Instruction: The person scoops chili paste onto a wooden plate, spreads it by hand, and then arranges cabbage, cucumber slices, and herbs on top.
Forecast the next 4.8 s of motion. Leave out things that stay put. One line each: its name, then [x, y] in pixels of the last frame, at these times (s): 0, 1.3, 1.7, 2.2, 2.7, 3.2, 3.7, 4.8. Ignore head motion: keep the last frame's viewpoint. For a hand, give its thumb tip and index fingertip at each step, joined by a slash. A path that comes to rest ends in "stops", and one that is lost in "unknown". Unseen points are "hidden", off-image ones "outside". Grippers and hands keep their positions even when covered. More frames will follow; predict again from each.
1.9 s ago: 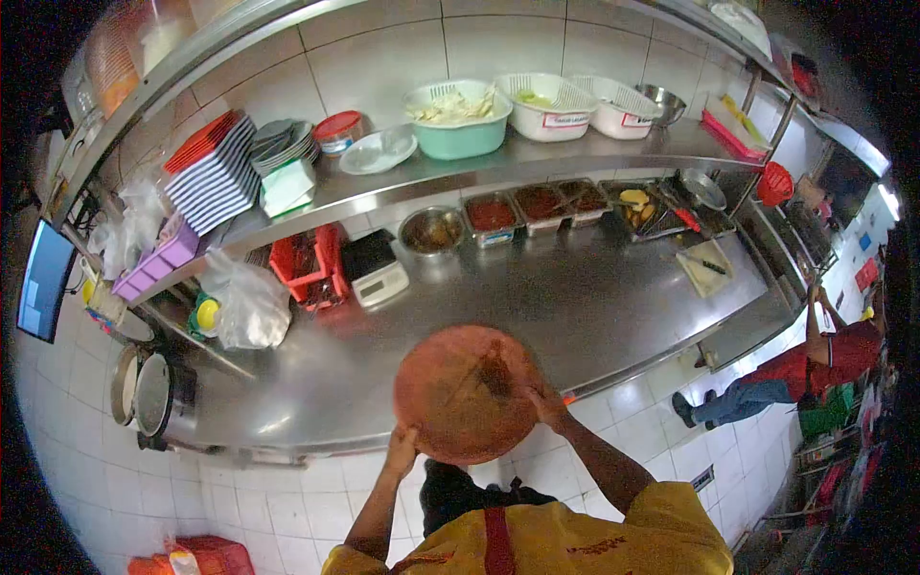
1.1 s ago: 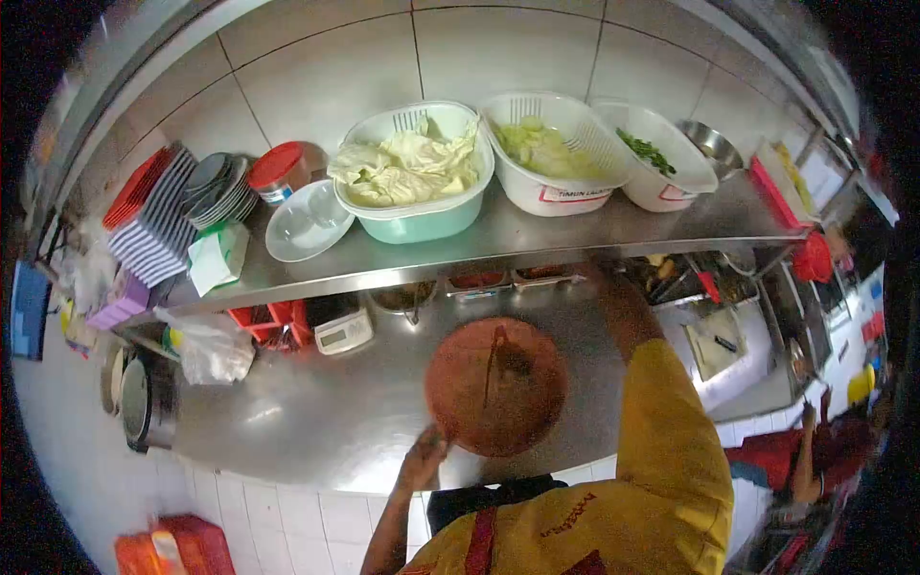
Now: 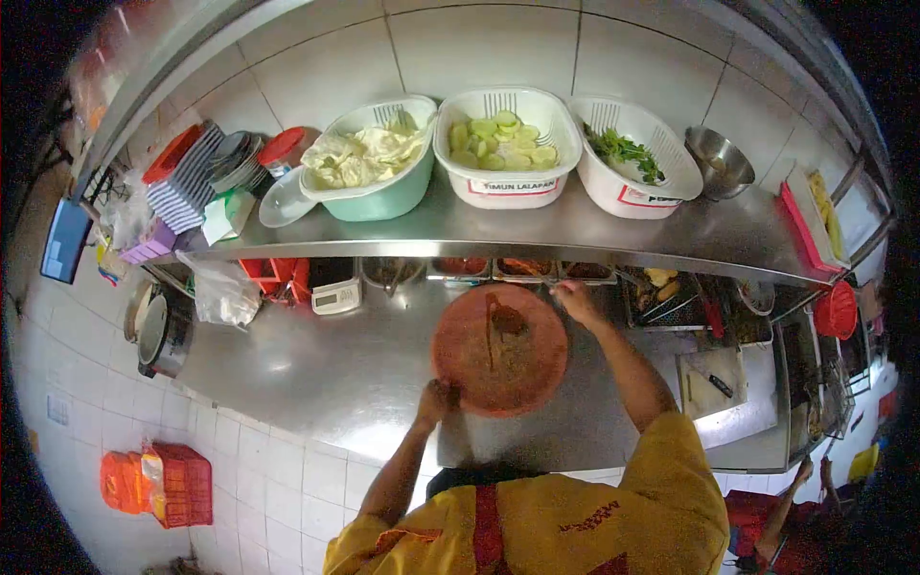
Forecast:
metal spoon: [548, 280] [538, 271] [523, 361] [545, 274] [546, 270] [531, 353] [551, 272] [529, 355]
left hand: [450, 384]/[451, 386] [439, 371]/[440, 381] [443, 375]/[443, 379] [439, 373]/[440, 376] stops
right hand: [553, 291]/[552, 289] [547, 275]/[547, 281] [559, 372]/[557, 361] [557, 284]/[560, 285] [552, 275]/[554, 283] [561, 374]/[562, 362] [562, 283]/[565, 286] [560, 377]/[561, 367]

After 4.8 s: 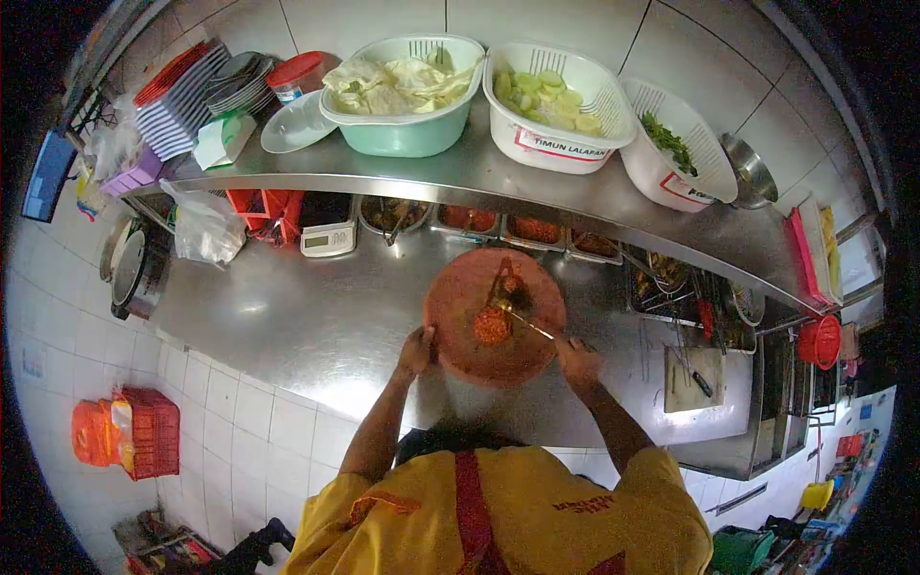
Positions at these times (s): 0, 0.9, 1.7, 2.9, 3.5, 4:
metal spoon: [529, 323] [553, 245] [541, 314] [524, 327] [539, 300] [536, 235]
right hand: [558, 350]/[559, 341] [563, 254]/[562, 259] [564, 314]/[560, 314] [559, 343]/[558, 337] [564, 312]/[560, 314] [547, 241]/[552, 243]

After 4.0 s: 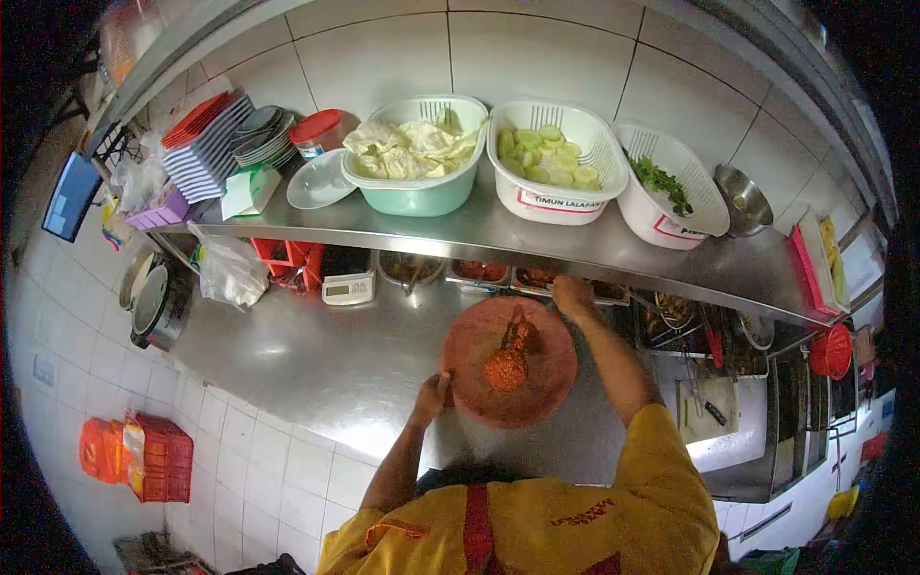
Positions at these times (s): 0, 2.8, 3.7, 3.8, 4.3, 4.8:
round reddish-brown plate: [509, 361] [485, 369] stops
metal spoon: [545, 282] [596, 327] [481, 354] [452, 370] [468, 358] [454, 388]
left hand: [448, 373]/[449, 383] [412, 410]/[416, 408] [364, 379]/[361, 375] stops
right hand: [555, 288]/[560, 289] [590, 353]/[592, 343] [469, 385]/[476, 384] [460, 385]/[467, 384] [458, 375]/[466, 375] [460, 375]/[467, 377]

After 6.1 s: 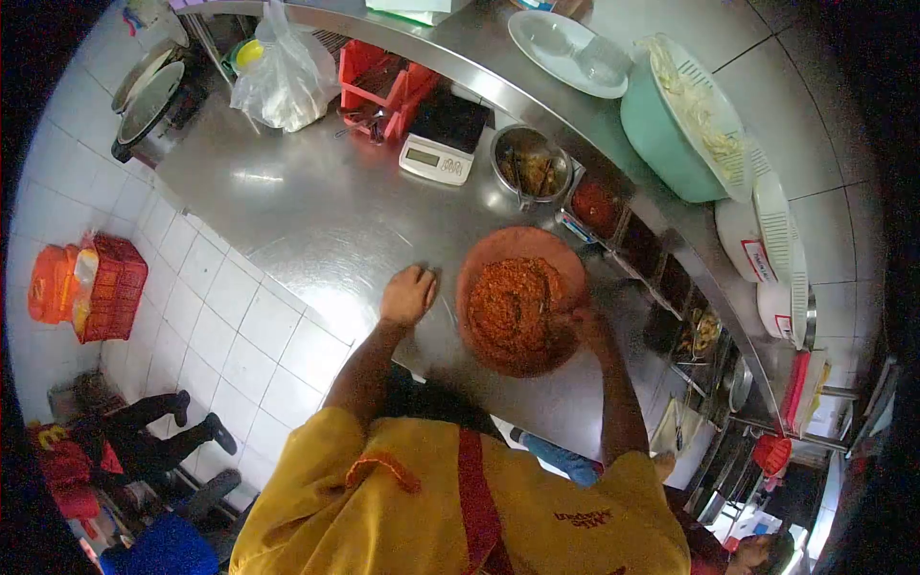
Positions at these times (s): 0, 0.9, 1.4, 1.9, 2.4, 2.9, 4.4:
round reddish-brown plate: [522, 300] [517, 288] [518, 285] [521, 285] [521, 281] [519, 281] [499, 277]
metal spoon: [551, 312] [534, 333] [532, 285] [542, 321] [522, 295] [543, 302] [486, 321]
left hand: [434, 284]/[430, 276] [470, 279]/[470, 263] [464, 289]/[464, 279] [465, 271]/[465, 261] [473, 262]/[473, 261] [491, 351]/[491, 339] [437, 306]/[438, 291]
right hand: [541, 321]/[546, 325] [537, 314]/[539, 322] [540, 295]/[551, 302] [540, 307]/[550, 314] [537, 308]/[536, 302] [537, 296]/[546, 303] [502, 307]/[518, 312]

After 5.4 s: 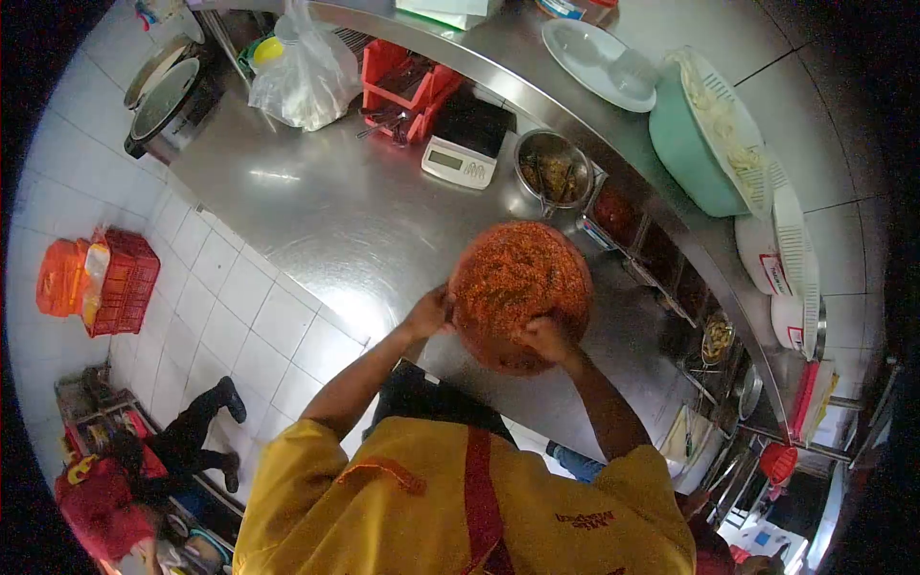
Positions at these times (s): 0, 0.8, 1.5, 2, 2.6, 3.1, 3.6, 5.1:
metal spoon: [513, 335] [548, 304] [515, 311] [542, 311] [541, 318] [550, 286] [516, 242] [518, 306]
left hand: [457, 292]/[462, 296] [450, 275]/[458, 277] [455, 276]/[460, 270] [460, 288]/[465, 290] [452, 285]/[461, 286] [475, 333]/[478, 332] [454, 285]/[451, 291] [451, 281]/[447, 291]
right hand: [530, 331]/[539, 335] [545, 311]/[548, 322] [525, 319]/[536, 328] [537, 316]/[539, 325] [540, 318]/[552, 327] [554, 295]/[563, 294] [533, 252]/[540, 256] [520, 314]/[530, 328]

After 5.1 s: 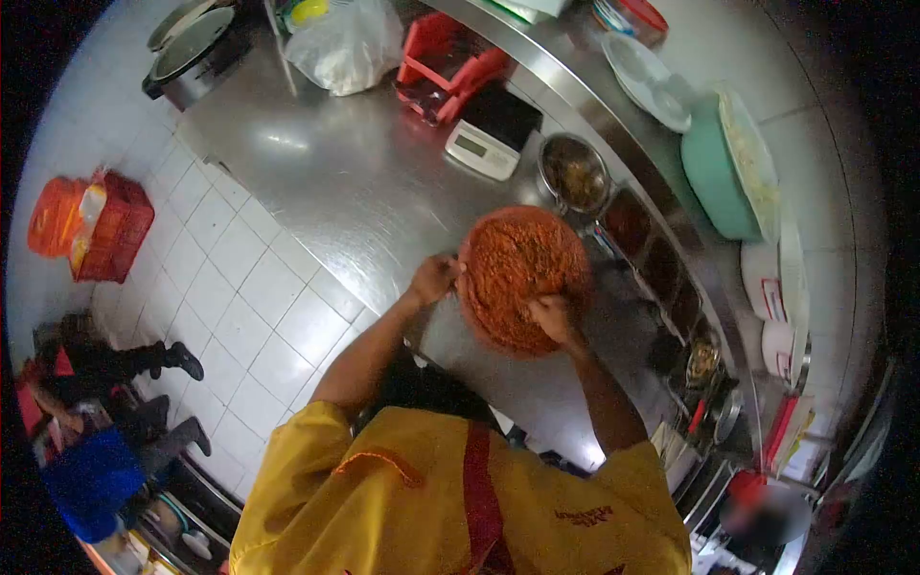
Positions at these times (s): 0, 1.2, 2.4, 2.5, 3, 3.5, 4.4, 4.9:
metal spoon: [523, 299] hidden [519, 288] [539, 309] hidden hidden hidden hidden
pale cabbage leaf: hidden hidden hidden hidden hidden hidden [801, 222] [820, 214]
left hand: [463, 264]/[456, 274] [472, 243]/[465, 253] [469, 242]/[464, 255] [469, 242]/[463, 255] [472, 242]/[464, 257] [465, 254]/[461, 261] [450, 289]/[452, 287] [531, 219]/[537, 221]
right hand: [525, 307]/[533, 322] [590, 312]/[595, 317] [530, 286]/[542, 284] [543, 292]/[556, 291] [571, 321]/[575, 325] [575, 364]/[574, 362] [801, 248]/[801, 220] [810, 258]/[815, 241]

